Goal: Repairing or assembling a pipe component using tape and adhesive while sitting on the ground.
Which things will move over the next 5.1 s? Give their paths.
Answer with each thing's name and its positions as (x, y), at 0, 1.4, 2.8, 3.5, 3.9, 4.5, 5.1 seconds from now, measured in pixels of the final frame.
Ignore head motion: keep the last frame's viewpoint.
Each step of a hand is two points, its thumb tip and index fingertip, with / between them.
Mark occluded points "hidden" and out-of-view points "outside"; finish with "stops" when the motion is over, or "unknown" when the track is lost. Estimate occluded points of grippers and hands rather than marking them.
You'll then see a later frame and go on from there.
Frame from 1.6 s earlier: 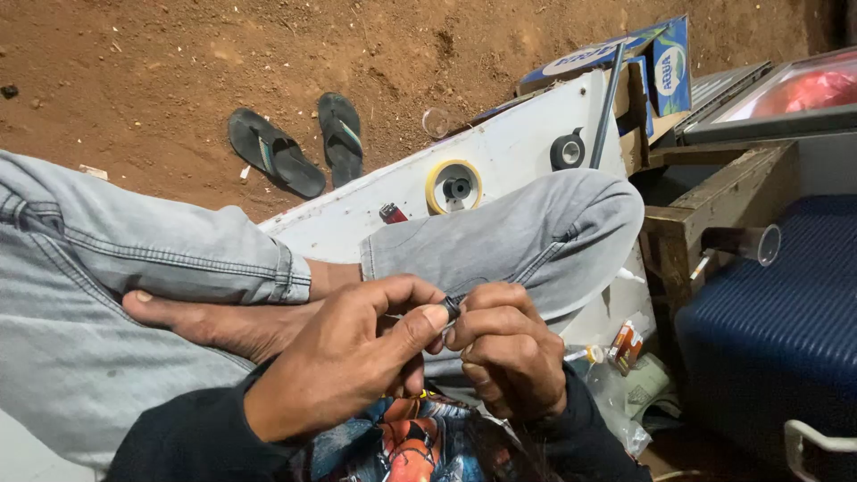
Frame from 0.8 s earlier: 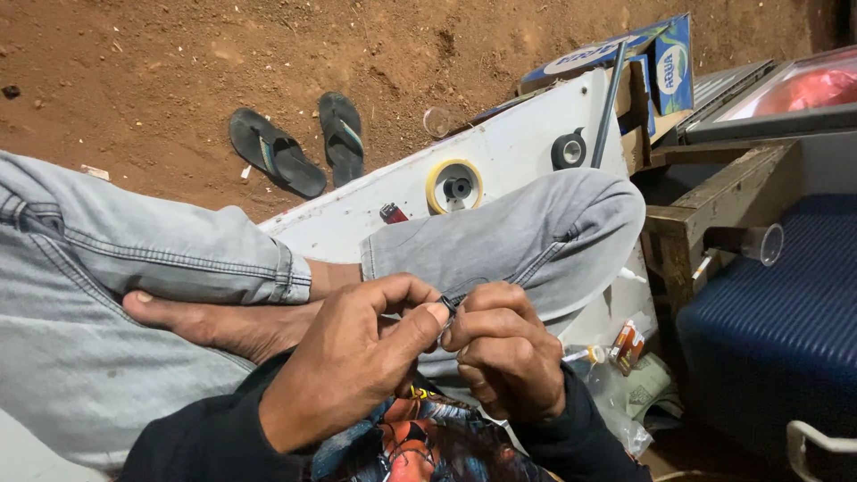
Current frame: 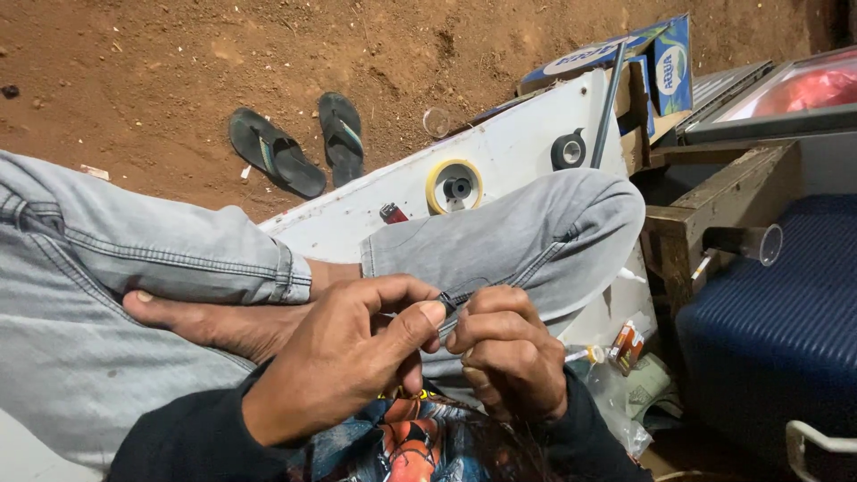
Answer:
left hand: (439, 315)/(448, 333) (436, 322)/(435, 319) (435, 317)/(438, 323) (436, 312)/(433, 333) stops

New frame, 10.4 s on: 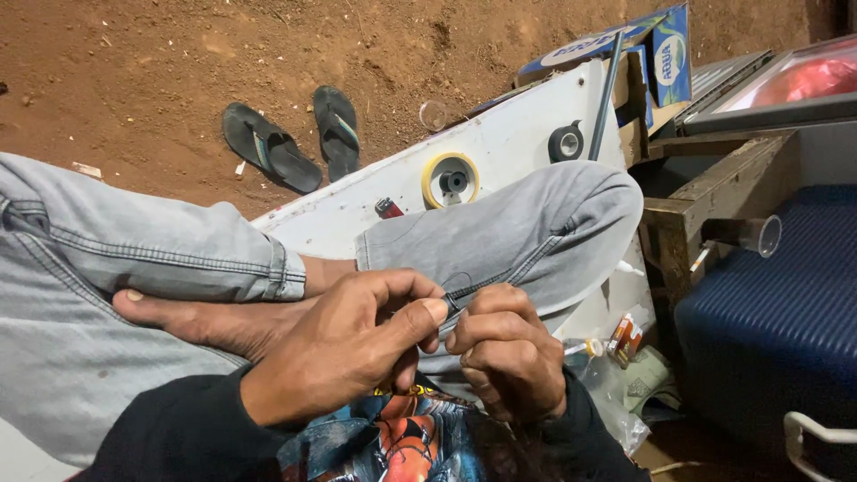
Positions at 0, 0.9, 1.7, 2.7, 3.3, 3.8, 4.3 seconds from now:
short black pipe piece: (446, 304) (445, 305) (442, 301) (436, 301) (428, 304) stops
left hand: (441, 311)/(448, 329) (440, 313)/(442, 330) (431, 303)/(444, 310) (423, 302)/(441, 312) (432, 322)/(437, 315) (424, 323)/(428, 313) (423, 312)/(435, 302)

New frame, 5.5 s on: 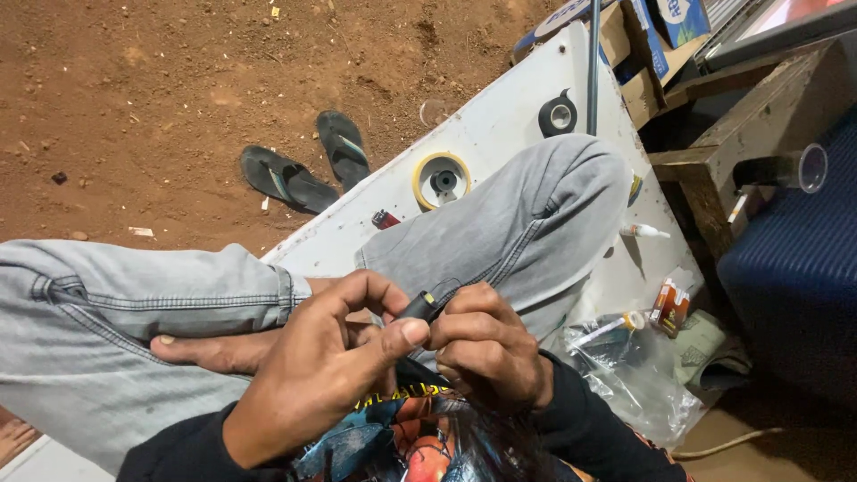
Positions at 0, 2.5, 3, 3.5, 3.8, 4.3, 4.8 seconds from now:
short black pipe piece: (416, 309) hidden (329, 251) (300, 233) (301, 236) (309, 236) (318, 238)
dark cutter blade: hidden (600, 286) (596, 264) (588, 229) (352, 203) (327, 210) (330, 212)
right hand: (426, 358)/(445, 352) (661, 215)/(656, 210) (502, 300)/(512, 284) (619, 218)/(654, 205) (375, 227)/(368, 216) (355, 237)/(344, 217) (364, 235)/(350, 212)

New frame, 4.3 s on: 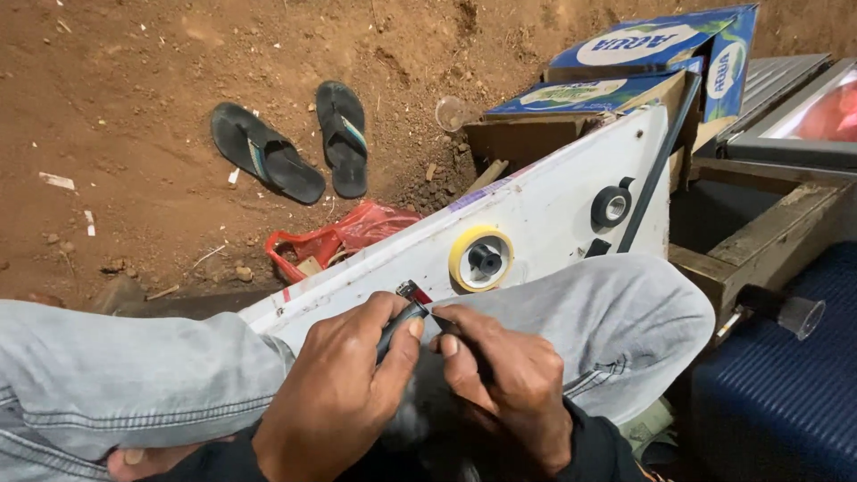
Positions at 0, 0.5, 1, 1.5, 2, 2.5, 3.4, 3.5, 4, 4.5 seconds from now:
short black pipe piece: (399, 327) (409, 330) (414, 330) (415, 330) (416, 330) stops
left hand: (417, 325)/(402, 327) (426, 331)/(415, 330) (430, 331)/(420, 334) (431, 332)/(418, 335) (432, 332)/(419, 335) (433, 335)/(418, 332) (430, 332)/(420, 327) (432, 334)/(422, 325) (430, 329)/(423, 324) (441, 332)/(426, 329)
right hand: (451, 336)/(443, 311) (461, 335)/(451, 306) (464, 336)/(453, 306) (462, 337)/(454, 306) (462, 337)/(456, 306) (461, 337)/(453, 305) (456, 349)/(446, 314) (455, 344)/(448, 300) (456, 337)/(453, 305) (480, 346)/(483, 328)

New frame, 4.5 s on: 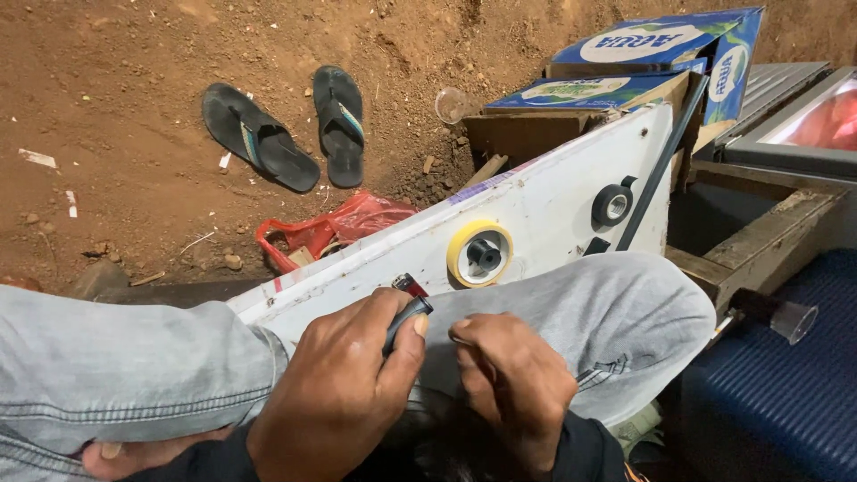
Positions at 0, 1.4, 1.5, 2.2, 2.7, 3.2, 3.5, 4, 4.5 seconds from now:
short black pipe piece: (406, 319) (357, 277) (351, 275) (355, 279) stops
dark cutter blade: hidden (443, 252) (425, 253) (403, 263) (398, 263) stops
left hand: (425, 326)/(409, 321) (378, 277)/(370, 272) (373, 275)/(370, 265) (377, 290)/(363, 288) (374, 310)/(363, 287) (375, 346)/(373, 278) (379, 286)/(366, 280) (382, 293)/(366, 287) (378, 320)/(365, 293)
right hand: (463, 344)/(471, 326) (453, 277)/(446, 260) (440, 286)/(428, 253) (407, 285)/(403, 257) (408, 285)/(401, 256) (403, 285)/(399, 256) (403, 287)/(399, 259) (405, 288)/(401, 259) (410, 294)/(400, 257)

